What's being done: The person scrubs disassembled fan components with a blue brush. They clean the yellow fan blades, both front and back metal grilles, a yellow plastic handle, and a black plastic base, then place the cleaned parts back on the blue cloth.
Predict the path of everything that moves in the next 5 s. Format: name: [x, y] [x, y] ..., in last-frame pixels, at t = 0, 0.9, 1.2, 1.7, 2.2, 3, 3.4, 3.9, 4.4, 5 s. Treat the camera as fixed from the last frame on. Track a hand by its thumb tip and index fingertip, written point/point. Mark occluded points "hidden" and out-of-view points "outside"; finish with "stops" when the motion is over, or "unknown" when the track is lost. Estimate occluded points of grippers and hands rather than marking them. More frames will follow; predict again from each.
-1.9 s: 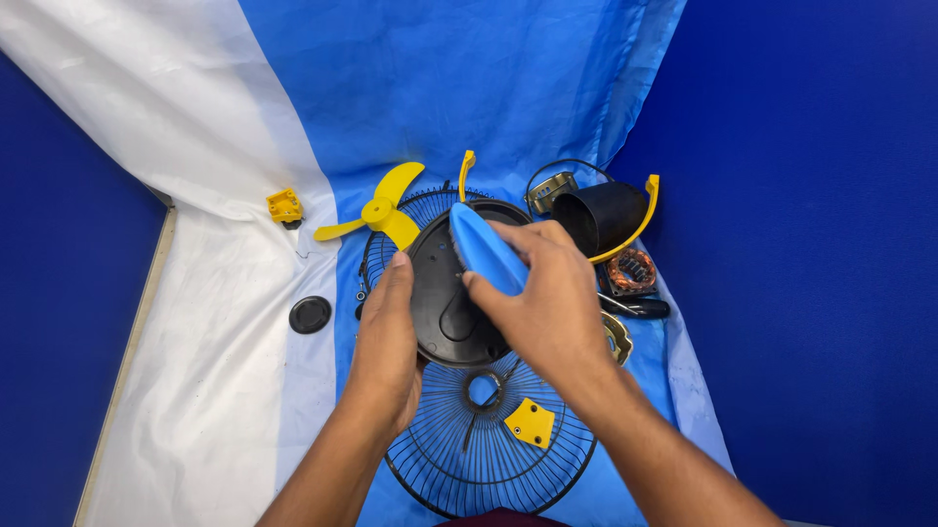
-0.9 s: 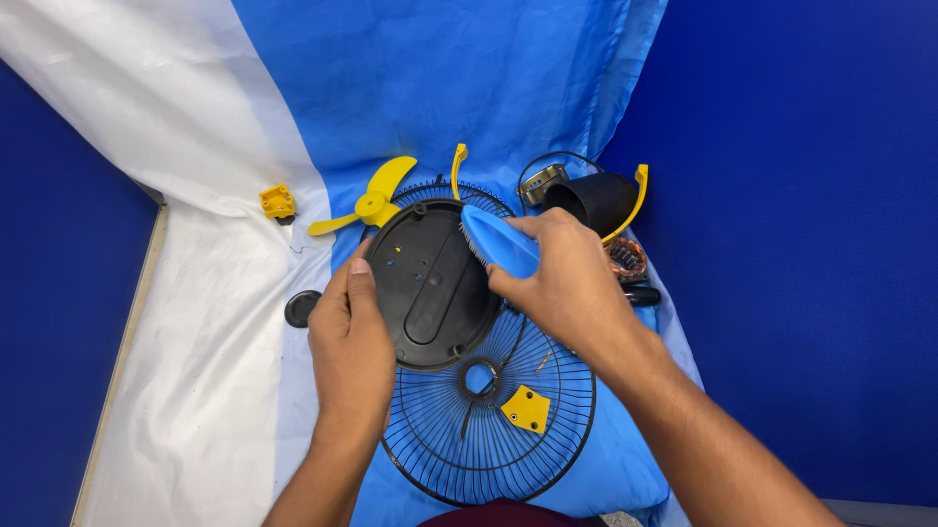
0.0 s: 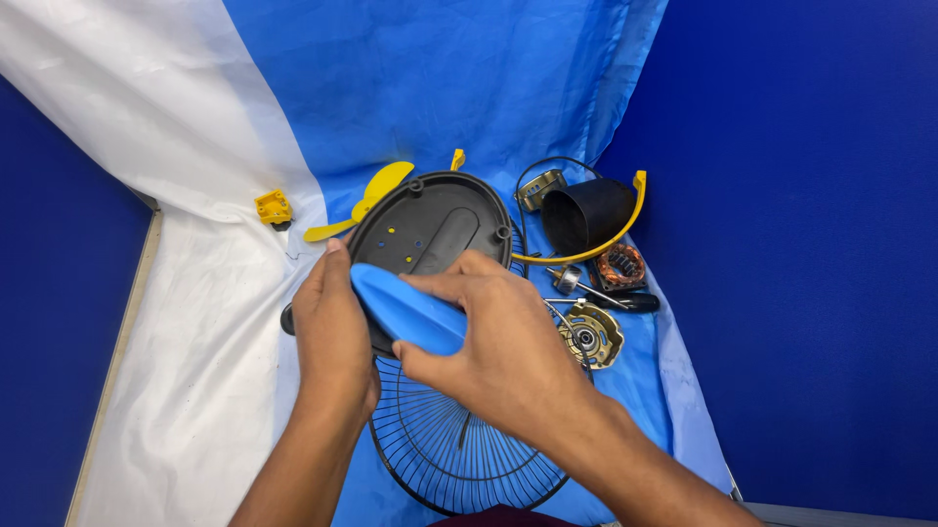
blue scrub brush: [412, 312] [454, 328] [500, 292] [457, 273] [514, 267] [416, 365] [490, 268] [477, 329] [550, 412] [479, 209]
black oval plastic base: [429, 261] [419, 275] [418, 277] [443, 296] [451, 310] [403, 277] [448, 309] [409, 311] [353, 345] [342, 352]
left hand: [333, 248]/[374, 233] [336, 266]/[374, 271] [348, 258]/[382, 269] [373, 266]/[404, 283] [377, 275]/[407, 291] [315, 267]/[345, 252] [374, 279]/[395, 270] [325, 283]/[348, 272] [312, 342]/[299, 330] [304, 366]/[296, 352]
right hand: [410, 361]/[401, 289] [456, 366]/[451, 300] [494, 332]/[489, 273] [441, 304]/[450, 237] [504, 302]/[507, 243] [416, 403]/[409, 337] [483, 298]/[497, 240] [486, 366]/[457, 298] [530, 412]/[529, 385] [512, 331]/[522, 301]

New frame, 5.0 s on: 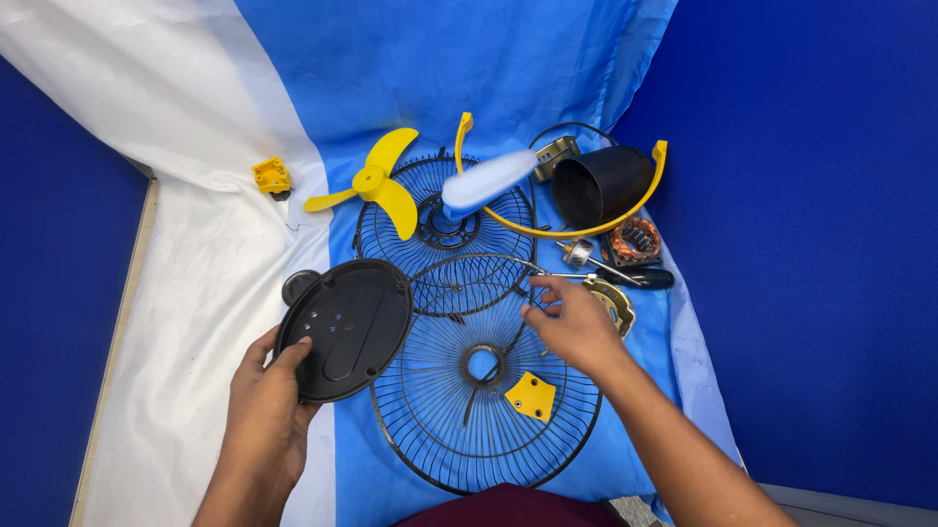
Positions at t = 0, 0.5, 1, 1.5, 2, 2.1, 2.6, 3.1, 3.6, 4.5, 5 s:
blue scrub brush: [488, 181] [508, 159] stops
black oval plastic base: [343, 329] [284, 337] [320, 342] [314, 331] [303, 342] [281, 323] [480, 307] [519, 409] [519, 409] [543, 352] [574, 322]
front wire fan grille: [484, 372] [484, 372] [491, 372] [485, 375] [482, 388] [483, 389] [484, 368] [484, 368] [489, 369] [529, 317] [544, 276]
rear wire fan grille: [446, 230] [446, 230] [446, 230] [446, 230] [446, 230] [446, 230] [446, 230] [446, 230] [446, 230] [444, 217] [422, 201]
yellow three-blade fan propeller: [369, 181] [369, 181] [369, 181] [369, 181] [369, 181] [369, 181] [369, 181] [369, 181] [369, 181] [372, 161] [341, 135]
left hand: [302, 344]/[295, 330] [246, 358]/[241, 345] [291, 357]/[294, 361] [287, 356]/[279, 358] [242, 360]/[255, 366] [226, 357]/[248, 356] [413, 305]/[426, 307] [384, 291]/[357, 290] [387, 276]/[383, 291] [389, 266]/[421, 293] [417, 182]/[403, 179]
right hand: [520, 311]/[531, 280] [527, 350]/[518, 319] [527, 350]/[520, 320] [526, 352]/[518, 321] [521, 359]/[516, 333] [521, 355]/[515, 332] [514, 288]/[516, 271] [568, 322]/[569, 298] [577, 323]/[590, 305] [638, 318]/[629, 316] [665, 291]/[652, 288]

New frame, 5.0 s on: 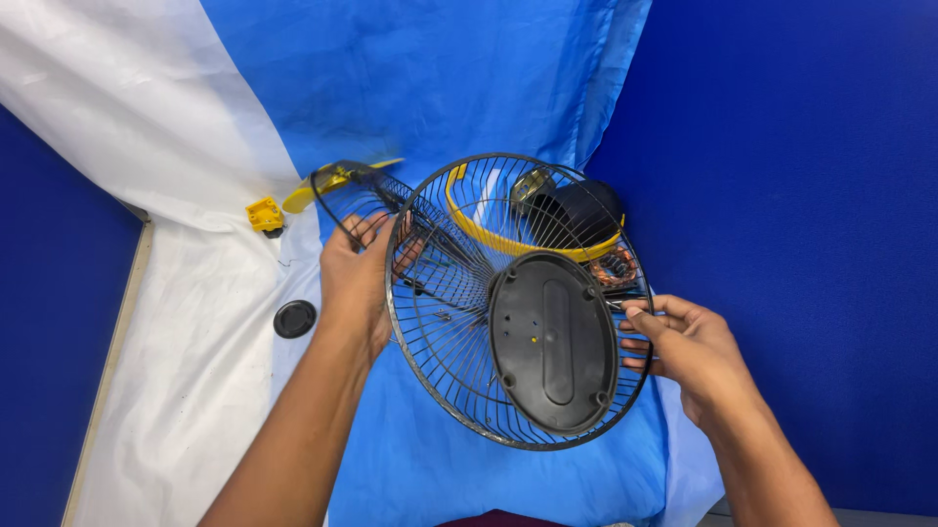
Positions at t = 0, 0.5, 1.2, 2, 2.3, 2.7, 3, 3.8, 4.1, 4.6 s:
black oval plastic base: [553, 344] [621, 298] [458, 339] [408, 334] [384, 323] [369, 315] [358, 315] [294, 278] [336, 224] [358, 285]
front wire fan grille: [519, 300] [580, 247] [406, 329] [388, 322] [339, 305] [327, 286] [311, 288] [375, 276] [370, 271] [370, 298]
rear wire fan grille: [406, 234] [387, 272] [405, 332] [398, 340] [375, 330] [341, 306] [332, 309] [301, 297] [359, 304] [377, 312]
yellow three-blade fan propeller: [330, 179] [289, 270] stops
yellow pentagonal plastic bracket: hidden hidden hidden hidden hidden hidden hidden [399, 308] [381, 282] [400, 358]
short black cable piece: hidden hidden hidden hidden hidden [460, 292] [451, 301] [502, 264] [494, 275] [481, 292]
left hand: [400, 218]/[387, 215] [411, 354]/[420, 316] [306, 380]/[283, 391] [322, 386]/[269, 367] [272, 389]/[231, 362] [230, 354]/[275, 329] [212, 360]/[261, 337] [233, 342]/[241, 323] [264, 346]/[296, 322] [244, 351]/[297, 321]
right hand: [634, 311]/[623, 309] [690, 277]/[679, 279] [520, 305]/[532, 297] [499, 307]/[532, 309] [478, 307]/[476, 306] [513, 267]/[484, 267] [483, 285]/[474, 275] [523, 241]/[505, 229] [524, 248]/[489, 277] [494, 290]/[504, 296]

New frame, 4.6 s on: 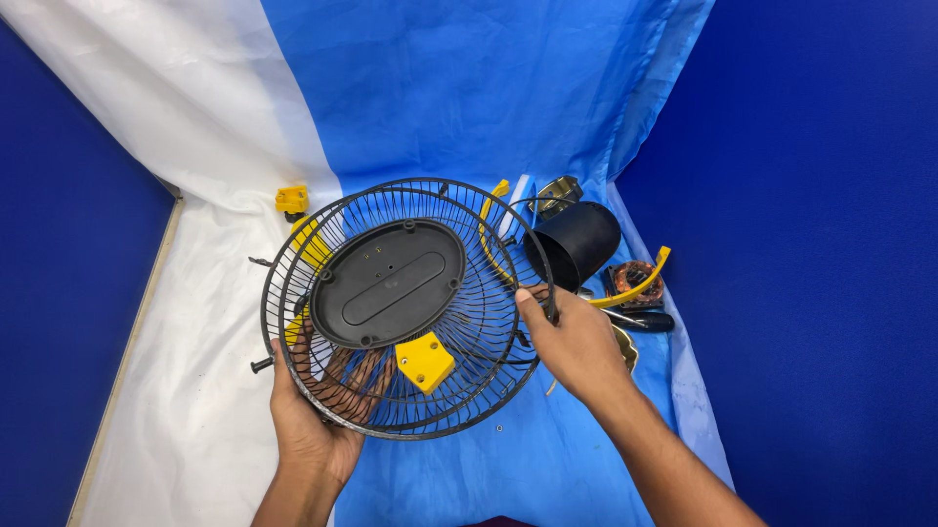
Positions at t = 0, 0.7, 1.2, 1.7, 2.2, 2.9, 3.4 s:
black oval plastic base: [388, 284] [364, 285] [275, 291] [198, 298] [187, 320] [202, 302] [215, 304]
front wire fan grille: [410, 305] [387, 302] [309, 299] [227, 280] [213, 300] [232, 278] [245, 283]
rear wire fan grille: [403, 312] [389, 320] [323, 318] [246, 297] [236, 313] [248, 296] [257, 297]
yellow three-blade fan propeller: [325, 268] [325, 268] [325, 268] [325, 268] [325, 268] [339, 258] [432, 188]
yellow pentagonal plastic bracket: [425, 362] [383, 361] [310, 367] [275, 326] [258, 345] [284, 319] [294, 324]
short black cable piece: [515, 304] [495, 324] [599, 181] [505, 255] [505, 255] hidden hidden
left hand: [273, 341]/[325, 314] [307, 379]/[325, 334] [238, 393]/[249, 350] [235, 367]/[233, 334] [210, 390]/[222, 358] [256, 367]/[260, 344] [265, 368]/[268, 344]
right hand: [523, 301]/[530, 307] [508, 337]/[506, 311] [647, 208]/[669, 197] [542, 296]/[558, 248] [521, 284]/[522, 244] [402, 258]/[416, 254] [503, 211]/[501, 205]

